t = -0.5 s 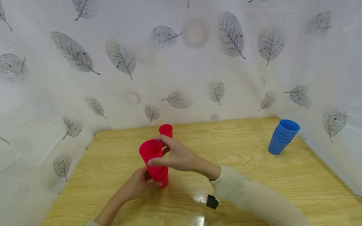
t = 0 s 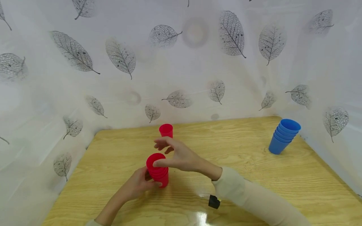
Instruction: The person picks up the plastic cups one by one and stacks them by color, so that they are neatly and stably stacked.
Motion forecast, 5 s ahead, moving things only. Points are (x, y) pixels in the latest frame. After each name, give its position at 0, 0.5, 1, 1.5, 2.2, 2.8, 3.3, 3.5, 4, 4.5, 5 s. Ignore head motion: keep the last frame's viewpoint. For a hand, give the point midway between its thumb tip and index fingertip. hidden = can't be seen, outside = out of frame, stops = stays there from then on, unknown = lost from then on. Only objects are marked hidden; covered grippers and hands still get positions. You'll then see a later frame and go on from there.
red plastic cup: (166, 132) (166, 132) (166, 132) (166, 132) (166, 132) (166, 132) (166, 133) (167, 134) (175, 135) (191, 145) (195, 156)
right hand: (154, 153) (169, 147) (182, 141) (183, 136) (174, 133) (168, 131) (165, 131) (165, 131) (172, 133) (189, 143) (192, 154)

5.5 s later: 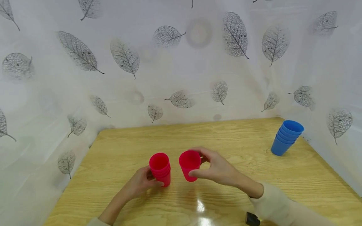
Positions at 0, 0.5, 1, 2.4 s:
red plastic cup: (190, 165) (173, 165) (156, 156) (159, 162)
right hand: (187, 163) (170, 164) (153, 153) (172, 150)

